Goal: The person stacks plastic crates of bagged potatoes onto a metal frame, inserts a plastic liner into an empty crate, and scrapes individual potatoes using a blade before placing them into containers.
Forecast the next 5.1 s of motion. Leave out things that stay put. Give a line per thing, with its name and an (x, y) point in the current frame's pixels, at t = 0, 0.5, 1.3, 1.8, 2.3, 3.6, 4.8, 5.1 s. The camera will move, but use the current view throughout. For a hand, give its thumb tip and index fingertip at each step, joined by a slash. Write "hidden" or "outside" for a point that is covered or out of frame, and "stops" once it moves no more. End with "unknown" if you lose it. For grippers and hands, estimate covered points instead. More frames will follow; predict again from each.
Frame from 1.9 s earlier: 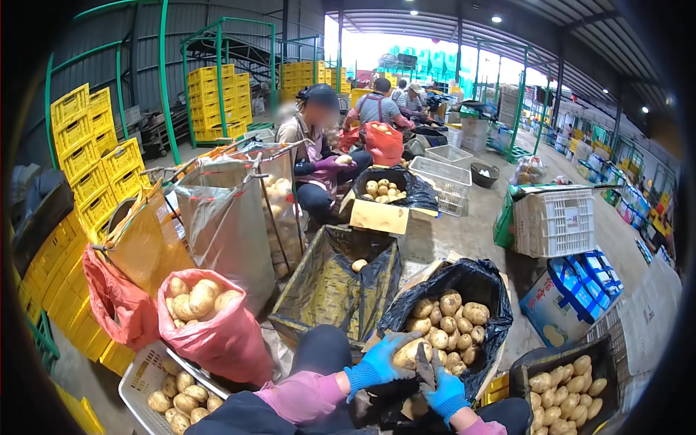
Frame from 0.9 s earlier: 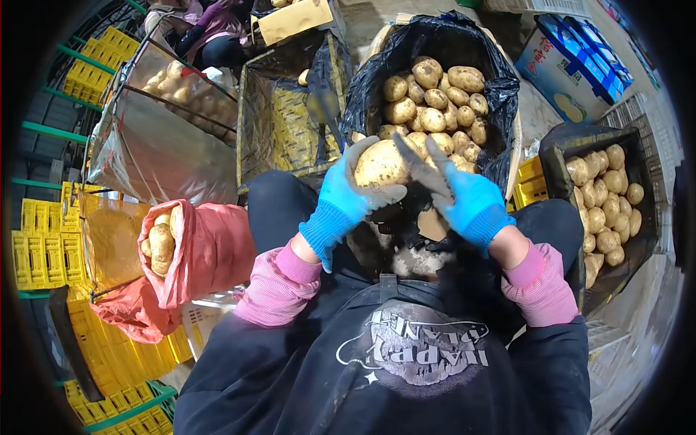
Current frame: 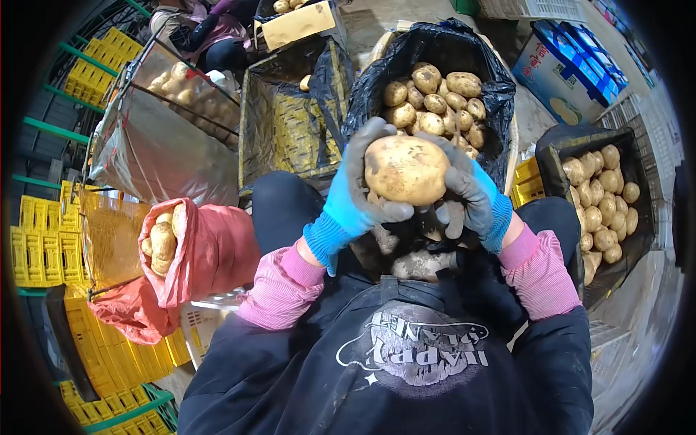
small scraping knife: (456, 190) (438, 186) (446, 137) (449, 158) (522, 109) (401, 166) (406, 180) (428, 153)
large oval potato: (406, 170) (393, 172) (387, 147) (317, 87) (291, 164) hidden hidden hidden
large oval potato: hidden hidden hidden hidden hidden (400, 122) (382, 144) (394, 148)
left hand: (415, 214)/(390, 134) (361, 158)/(374, 138) (404, 189)/(363, 125) (341, 109)/(322, 66) (286, 144)/(276, 140) (394, 122)/(400, 110) (352, 128)/(392, 132) (367, 123)/(395, 124)
right hand: (446, 171)/(421, 142) (416, 198)/(408, 140) (406, 178)/(412, 118) (450, 93)/(437, 102) (530, 76)/(514, 76) (416, 177)/(409, 139) (415, 185)/(409, 150) (431, 167)/(429, 126)

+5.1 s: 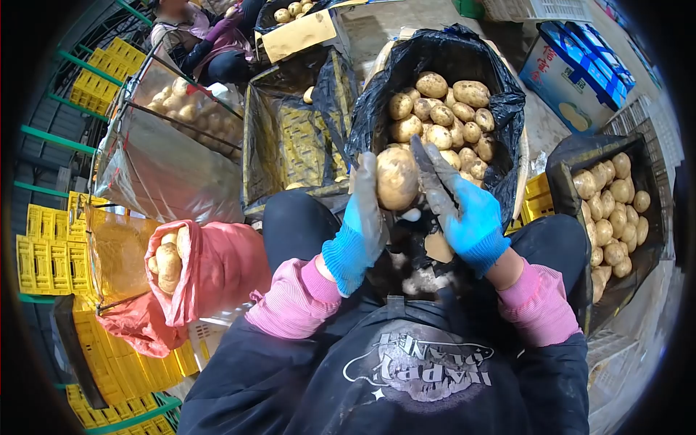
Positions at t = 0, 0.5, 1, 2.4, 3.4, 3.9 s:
small scraping knife: (432, 183) (417, 200) (414, 201) (444, 175) (482, 194) (483, 192)
large oval potato: (396, 178) (387, 186) (388, 189) (402, 171) (413, 173) (417, 180)
left hand: (366, 153)/(397, 150) (355, 162)/(400, 159) (362, 161)/(402, 170) (361, 157)/(392, 137) (440, 226)/(395, 142) (430, 223)/(417, 152)
right hand: (435, 197)/(434, 153) (426, 218)/(428, 202) (420, 221)/(423, 203) (435, 201)/(447, 150) (455, 208)/(445, 157) (458, 174)/(458, 156)

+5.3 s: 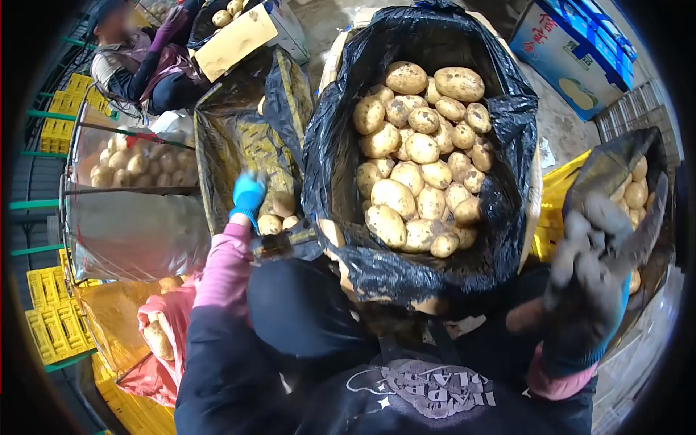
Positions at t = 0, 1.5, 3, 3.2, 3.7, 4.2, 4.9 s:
small scraping knife: (625, 256) (518, 301) (359, 315) (364, 310) (426, 357) (426, 364) (437, 353)
large pale potato: (369, 114) hidden (320, 279) (318, 286) (353, 300) (348, 304) (380, 292)
left hand: (266, 173)/(262, 172) (395, 128)/(392, 94) (365, 355)/(276, 262) (348, 368)/(277, 266) (332, 349)/(316, 282) (285, 315)/(347, 294) (339, 305)/(362, 285)
right hand: (593, 264)/(590, 200) (520, 234)/(517, 184) (409, 316)/(381, 280) (412, 318)/(383, 285) (381, 362)/(379, 282) (388, 351)/(388, 306) (407, 344)/(395, 290)

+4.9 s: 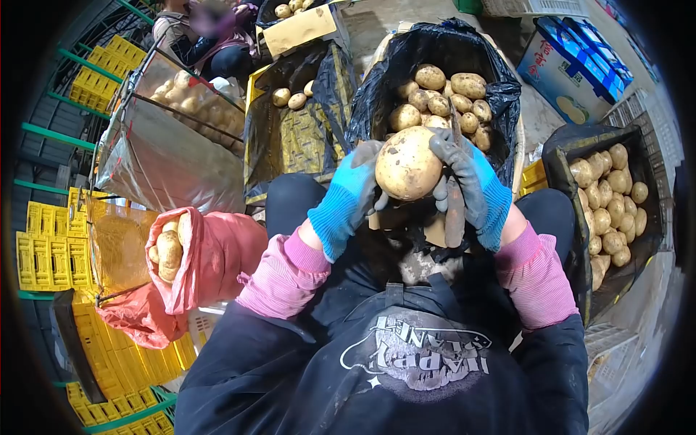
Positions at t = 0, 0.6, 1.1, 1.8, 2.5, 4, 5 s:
small scraping knife: (456, 179) (455, 166) (453, 161) (464, 150) (549, 138) (441, 156) (411, 196)
large pale potato: (410, 163) (402, 145) (393, 150) (296, 134) hidden hidden hidden
large long yellow potato: hidden hidden hidden hidden hidden (395, 183) (352, 190)
left hand: (384, 153)/(399, 153) (399, 183)/(385, 147) (353, 137)/(397, 139) (300, 129)/(291, 122) (399, 89)/(407, 80) (363, 156)/(386, 152) (368, 201)/(328, 152)
right hand: (437, 138)/(425, 135) (444, 135)/(430, 121) (434, 130)/(430, 130) (465, 102)/(458, 111) (554, 104)/(546, 93) (409, 156)/(415, 132) (381, 223)/(378, 159)

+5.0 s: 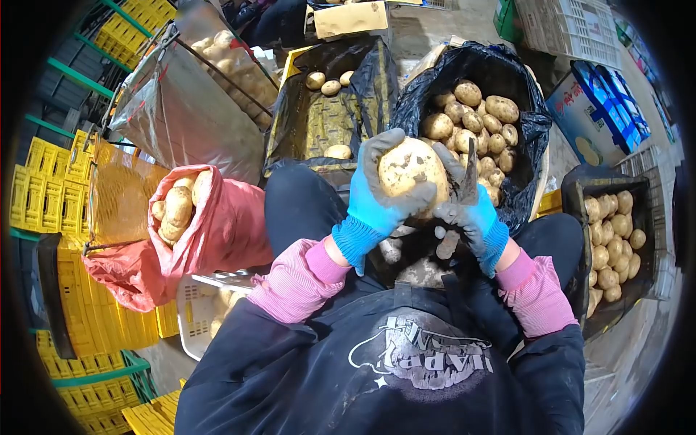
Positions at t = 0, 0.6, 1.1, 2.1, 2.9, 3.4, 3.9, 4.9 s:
small scraping knife: (464, 194) (471, 211) (495, 207) (546, 177) (436, 190) (432, 186) (532, 152) (534, 148)
large long yellow potato: (412, 176) (214, 298) hidden hidden hidden hidden hidden hidden
dirt-streaked oblong potato: hidden hidden hidden (483, 135) (376, 160) (376, 154) hidden hidden
left hand: (431, 188)/(396, 136) (191, 277)/(199, 253) (237, 302)/(230, 301) (496, 142)/(481, 126) (371, 181)/(357, 131) (383, 186)/(362, 127) outside (503, 148)/(497, 100)
right hand: (437, 212)/(436, 153) (470, 175)/(457, 160) (483, 169)/(468, 164) (544, 137)/(526, 141) (413, 184)/(406, 145) (410, 157)/(412, 125) (525, 122)/(514, 125) (517, 154)/(534, 122)

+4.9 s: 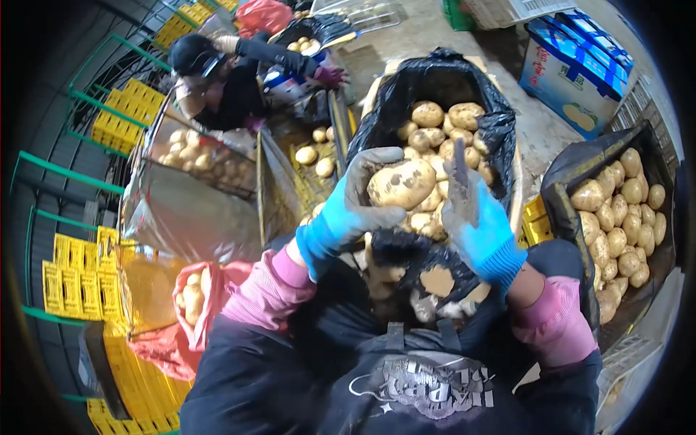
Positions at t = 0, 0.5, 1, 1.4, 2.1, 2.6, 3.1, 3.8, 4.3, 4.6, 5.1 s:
small scraping knife: (461, 187) (391, 246) (390, 244) (387, 266) (395, 247) (405, 241) (398, 288) (510, 302) (586, 304) (618, 311) (516, 210)
mud-patched potato: (401, 184) (352, 261) (360, 265) (363, 262) (361, 260) (349, 258) (358, 268) (369, 255) (622, 229) hidden hidden
left hand: (403, 217)/(396, 153) (357, 280)/(342, 236) (366, 280)/(351, 242) (373, 278)/(355, 239) (381, 286)/(354, 234) (371, 285)/(338, 232) (375, 301)/(347, 236) (368, 273)/(357, 229) (367, 229)/(369, 219) (399, 196)/(403, 193) (442, 184)/(444, 156)
right hand: (441, 203)/(455, 154) (394, 269)/(396, 213) (399, 270)/(401, 220) (397, 289)/(386, 247) (398, 267)/(396, 218) (399, 266)/(396, 218) (381, 284)/(368, 249) (382, 274)/(381, 231) (615, 268)/(615, 236) (634, 271)/(632, 262) (528, 156)/(517, 154)

